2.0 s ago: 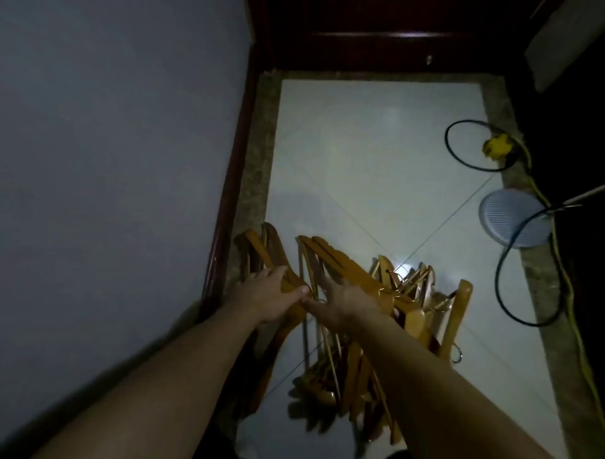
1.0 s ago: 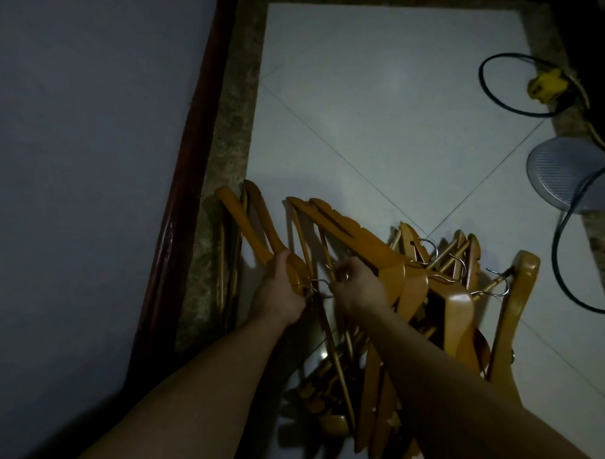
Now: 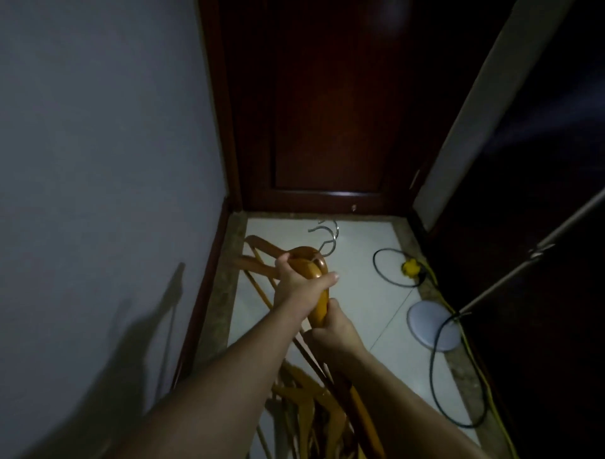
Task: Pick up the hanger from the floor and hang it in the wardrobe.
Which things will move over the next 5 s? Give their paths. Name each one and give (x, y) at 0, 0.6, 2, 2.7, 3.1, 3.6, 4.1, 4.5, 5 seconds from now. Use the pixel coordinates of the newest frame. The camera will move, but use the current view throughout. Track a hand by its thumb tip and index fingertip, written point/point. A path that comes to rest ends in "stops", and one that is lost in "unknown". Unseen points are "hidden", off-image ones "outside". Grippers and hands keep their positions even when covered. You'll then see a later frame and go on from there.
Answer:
wooden hanger: (310, 274) outside hidden hidden hidden hidden hidden hidden hidden
wooden hanger: (308, 256) outside hidden hidden hidden hidden hidden hidden hidden
left hand: (338, 271)/(291, 251) outside unknown
right hand: (304, 335)/(314, 307) outside unknown

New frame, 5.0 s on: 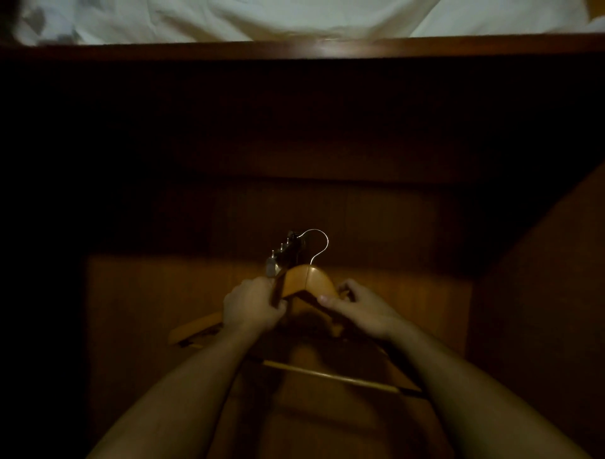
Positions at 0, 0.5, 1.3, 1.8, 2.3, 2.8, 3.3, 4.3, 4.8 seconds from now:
wooden hanger: (306, 282) (304, 269) (292, 283) (287, 283) (291, 283) (292, 284) (292, 281) stops
left hand: (286, 294)/(278, 294) (271, 280)/(273, 289) (269, 304)/(262, 284) (253, 284)/(248, 277) (268, 285)/(262, 281) (261, 315)/(256, 294) (260, 307)/(258, 290) (260, 307)/(260, 294) (259, 311)/(251, 277)
right hand: (317, 295)/(329, 294) (317, 291)/(333, 292) (307, 305)/(320, 300) (321, 306)/(334, 301) (321, 303)/(333, 293) (341, 333)/(335, 308) (328, 320)/(337, 314) (329, 317)/(339, 313) (319, 316)/(338, 303)

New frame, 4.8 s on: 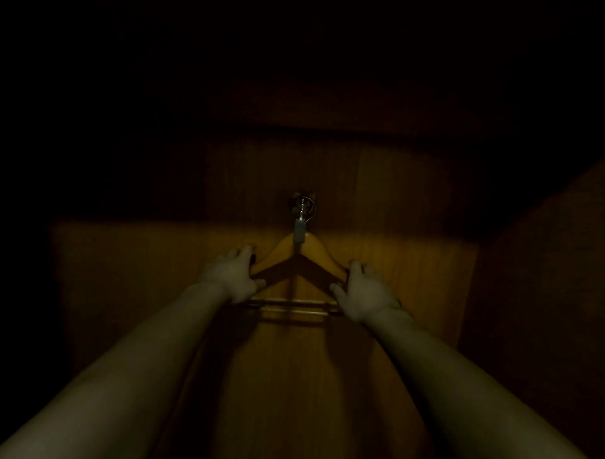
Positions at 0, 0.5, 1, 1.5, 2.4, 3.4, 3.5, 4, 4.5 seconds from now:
left hand: (267, 279)/(254, 243) (254, 291)/(231, 234) outside/(3, 431) unknown
right hand: (331, 282)/(348, 269) (307, 296)/(327, 269) outside/(193, 385) unknown

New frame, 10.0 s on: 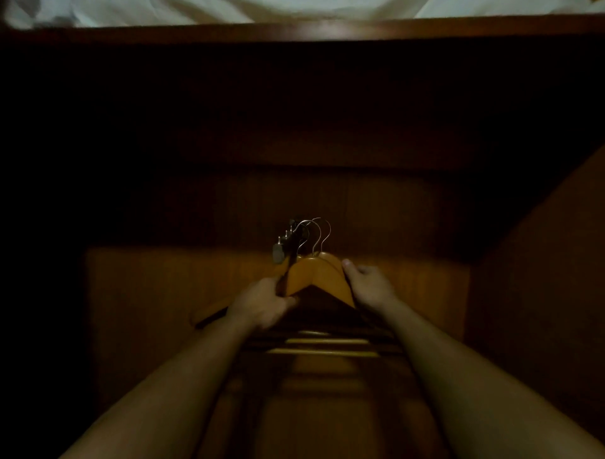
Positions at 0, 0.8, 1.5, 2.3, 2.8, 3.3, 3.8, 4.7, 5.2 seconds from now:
wooden hanger: (311, 273) (300, 272) (312, 265) (293, 270) (296, 260) (290, 264) (293, 269) stops
wooden hanger: (328, 264) (311, 265) (302, 260) hidden hidden hidden hidden hidden (300, 267)
left hand: (296, 297)/(293, 294) (283, 293)/(275, 265) (291, 288)/(282, 257) (282, 292)/(270, 274) (284, 278)/(277, 273) (277, 285)/(268, 286) (277, 291)/(264, 271) (270, 295)/(261, 268) (256, 312)/(246, 273)
right hand: (343, 260)/(339, 283) (319, 257)/(322, 279) (310, 269)/(325, 267) (293, 277)/(315, 265) (299, 266)/(318, 259) (292, 269)/(309, 263) (296, 277)/(314, 265) (300, 288)/(321, 274) (321, 313)/(344, 296)

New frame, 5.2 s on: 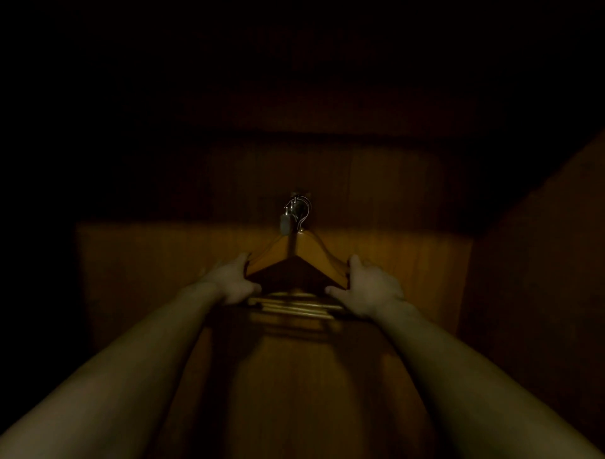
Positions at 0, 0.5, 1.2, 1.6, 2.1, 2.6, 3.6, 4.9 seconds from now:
left hand: (260, 286)/(248, 248) (262, 375)/(238, 303) unknown
right hand: (326, 287)/(348, 270) (342, 376)/(357, 324) unknown

